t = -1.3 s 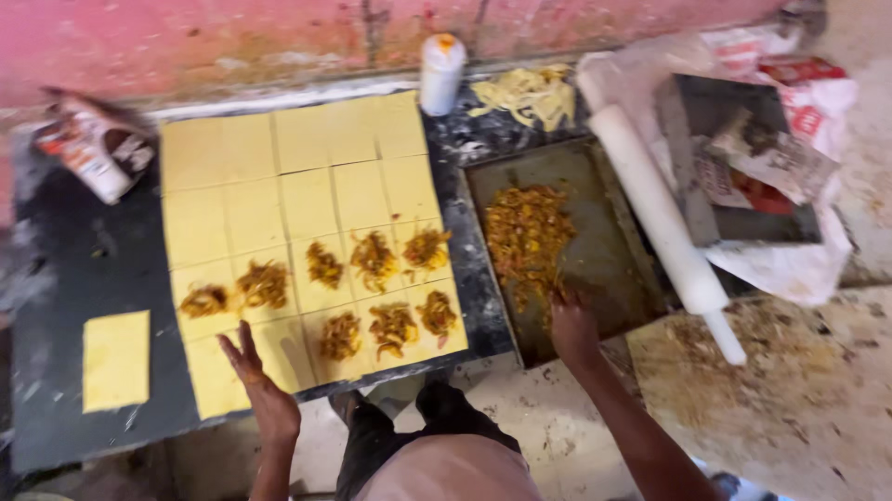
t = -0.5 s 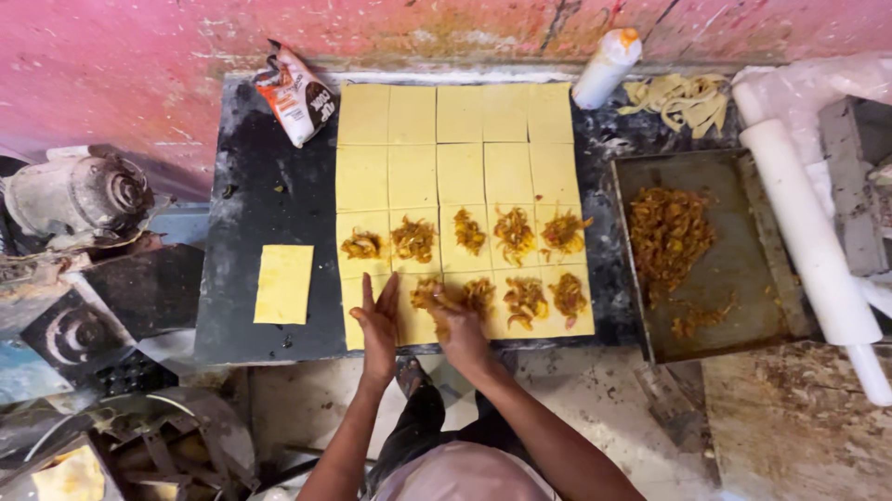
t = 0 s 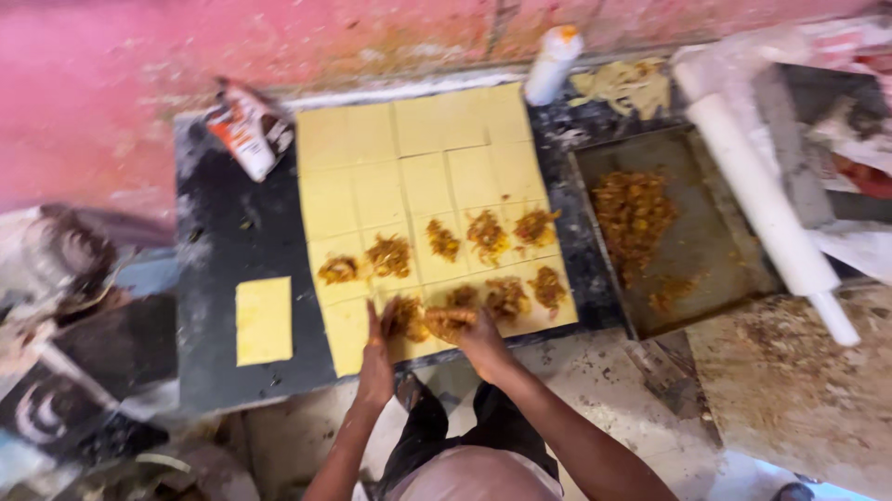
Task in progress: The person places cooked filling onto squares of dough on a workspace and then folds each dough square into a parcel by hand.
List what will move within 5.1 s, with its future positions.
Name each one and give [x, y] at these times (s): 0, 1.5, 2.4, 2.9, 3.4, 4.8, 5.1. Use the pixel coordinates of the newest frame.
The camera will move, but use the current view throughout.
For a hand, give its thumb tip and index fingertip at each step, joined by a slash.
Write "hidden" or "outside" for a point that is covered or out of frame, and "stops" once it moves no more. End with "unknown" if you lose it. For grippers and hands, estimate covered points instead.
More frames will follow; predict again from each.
portion of cooked filling: hidden hidden hidden hidden hidden [533, 229] [276, 306]
left hand: [381, 344]/[367, 300] [329, 338]/[309, 307] [277, 356]/[294, 311] [287, 366]/[280, 321] [317, 349]/[297, 319] [199, 364]/[198, 331] [154, 374]/[196, 322]
right hand: [446, 335]/[431, 320] [649, 266]/[645, 260] [364, 370]/[349, 352] [366, 340]/[355, 314] [366, 332]/[363, 319] [543, 220]/[530, 211] [273, 309]/[260, 291]

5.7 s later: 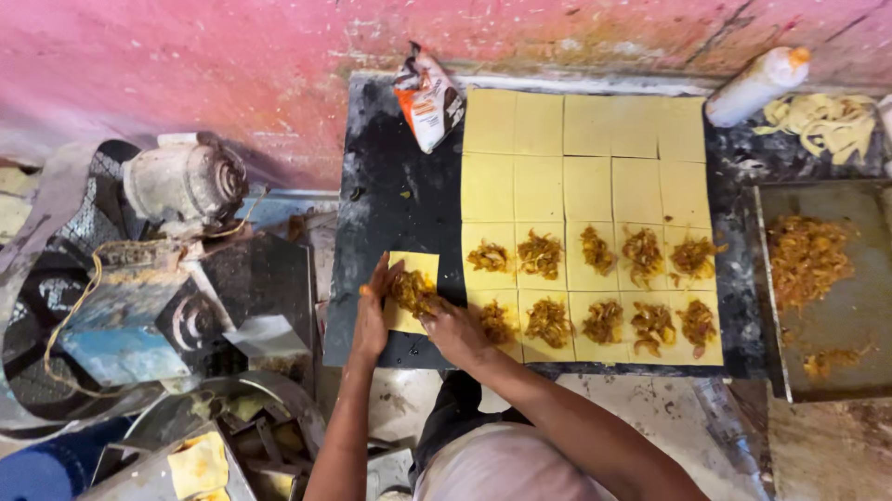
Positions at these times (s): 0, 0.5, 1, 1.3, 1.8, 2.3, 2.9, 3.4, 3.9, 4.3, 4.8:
portion of cooked filling: [413, 291] [431, 282] stops
portion of cooked filling: hidden hidden hidden hidden [821, 239] [501, 182] [513, 179] stops
left hand: [365, 290]/[384, 251] [385, 277]/[377, 251] [573, 269]/[548, 215] [630, 265]/[593, 212] [517, 268]/[479, 223] [399, 294]/[371, 247] [466, 193]/[458, 174] [504, 164]/[488, 149] [615, 192]/[589, 164] [616, 199]/[588, 174] [539, 193]/[523, 168]
right hand: [427, 322]/[417, 311] [584, 240]/[576, 238] [794, 303]/[810, 287] [818, 337]/[816, 321] [820, 238]/[811, 223] [505, 203]/[499, 176] [543, 204]/[540, 191] [810, 310]/[821, 293] [828, 336]/[831, 311] [810, 332]/[819, 303] outside

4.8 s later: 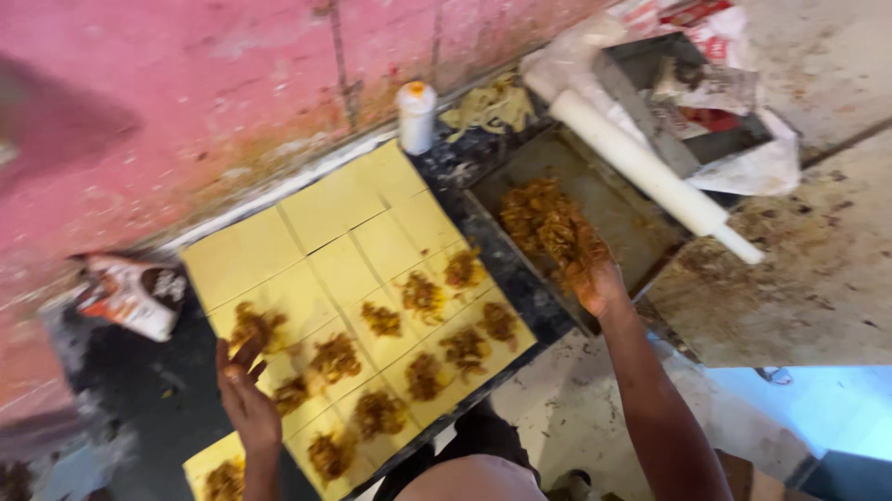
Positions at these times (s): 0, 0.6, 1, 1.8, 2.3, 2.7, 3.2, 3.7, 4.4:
portion of cooked filling: [569, 242] [297, 298] stops
portion of cooked filling: hidden hidden [336, 307] [338, 273] stops
portion of cooked filling: hidden hidden hidden hidden hidden hidden [498, 224] [389, 250] [386, 234]
left hand: [232, 367]/[222, 339] [162, 410]/[159, 377] [236, 320]/[238, 301] [296, 307]/[279, 281] [337, 292]/[315, 259] [311, 302]/[285, 282] [320, 371]/[283, 352] [298, 420]/[255, 397] [391, 258]/[371, 204]
right hand: [581, 234]/[567, 218] [326, 319]/[315, 306] [339, 309]/[330, 301] [386, 256]/[382, 245] [549, 255]/[565, 233] [561, 253]/[558, 243] [518, 231]/[497, 215] [413, 266]/[404, 257] [455, 199]/[462, 182]

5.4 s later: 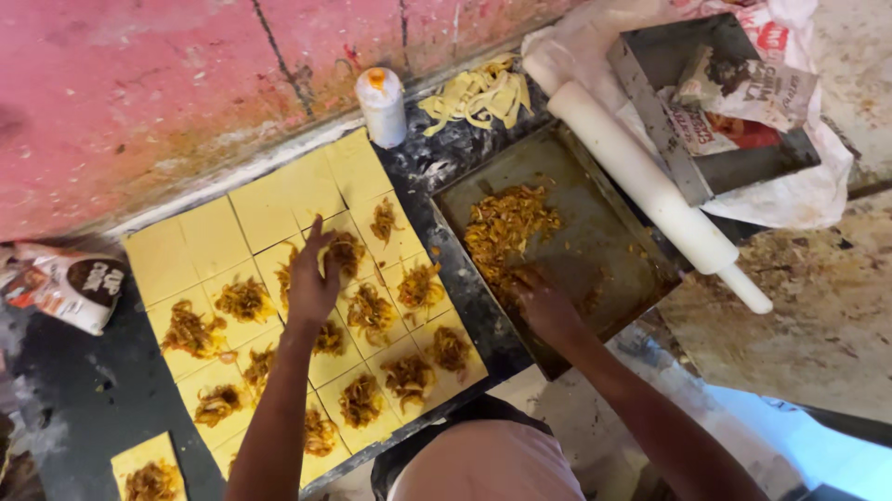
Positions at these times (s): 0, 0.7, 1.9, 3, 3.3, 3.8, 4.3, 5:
portion of cooked filling: hidden hidden hidden [474, 213] [425, 201] [351, 181] [315, 194] [315, 194]
left hand: [329, 257]/[320, 217] [274, 372]/[237, 340] [264, 359]/[227, 328] [301, 343]/[269, 315] [287, 342]/[255, 314] [291, 331]/[260, 301] [285, 338]/[258, 310] [337, 350]/[323, 325]
right hand: [532, 301]/[517, 279] [406, 245]/[399, 227] [471, 209]/[483, 193] [479, 194]/[458, 190] [381, 188]/[372, 177] [336, 188]/[328, 172] [388, 232]/[381, 221] [554, 247]/[547, 233]

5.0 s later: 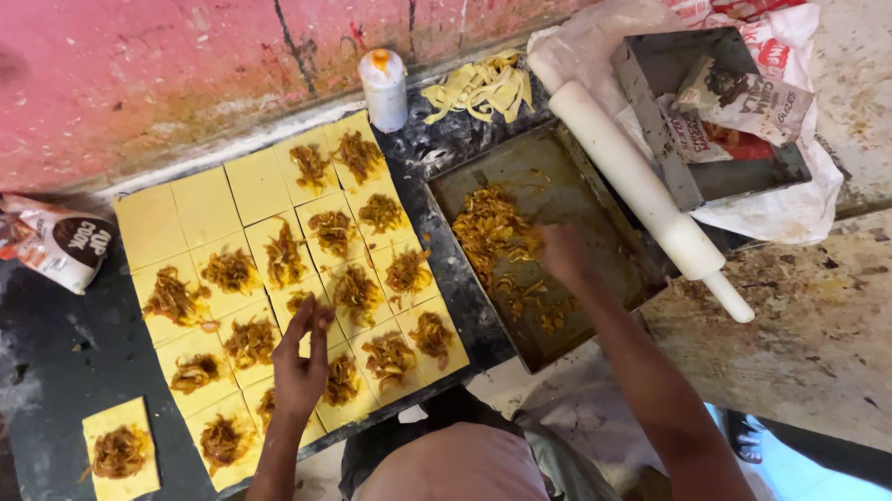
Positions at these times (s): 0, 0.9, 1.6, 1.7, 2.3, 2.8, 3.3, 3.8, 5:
portion of cooked filling: hidden [333, 170] [265, 196] [264, 180] stops
portion of cooked filling: hidden hidden hidden hidden hidden hidden [514, 261] [203, 214] [200, 200]
left hand: [320, 324]/[308, 297] [196, 407]/[178, 376] [178, 369]/[160, 335] [177, 372]/[158, 339] [273, 337]/[260, 308] [328, 358]/[309, 323] [244, 386]/[217, 357] [141, 477]/[108, 444] [261, 376]/[223, 344]
right hand: [550, 246]/[544, 231] [339, 193]/[331, 177] [250, 247]/[245, 199] [277, 258]/[267, 216] [541, 315]/[567, 291] [500, 285]/[498, 251] [510, 260]/[498, 242] [212, 237]/[198, 229] [534, 264]/[530, 245]

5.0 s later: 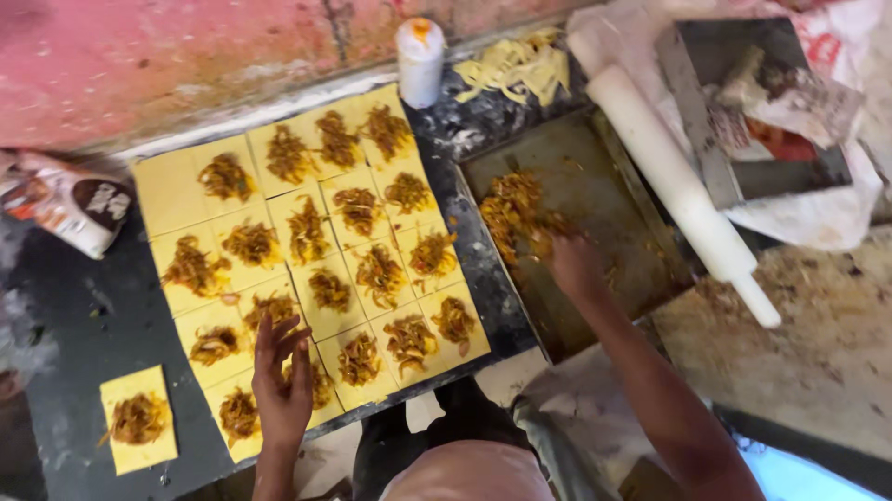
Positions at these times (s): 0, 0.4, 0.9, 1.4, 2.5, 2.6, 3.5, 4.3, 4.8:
portion of cooked filling: hidden [592, 245] [248, 243] [172, 195] [179, 170] stops
left hand: [301, 345]/[266, 312] [238, 385]/[194, 360] [137, 399]/[95, 374] [92, 447]/[55, 417] [510, 238]/[486, 214] [508, 239]/[485, 214] [510, 236]/[491, 197] [523, 237]/[489, 201] [512, 232]/[480, 200]
right hand: [557, 254]/[554, 235] [582, 252]/[579, 237] [267, 229]/[256, 208] [208, 219]/[206, 215] [581, 286]/[592, 261] [577, 287]/[590, 250] [634, 273]/[624, 264] [618, 271]/[623, 263] [595, 299]/[591, 267]

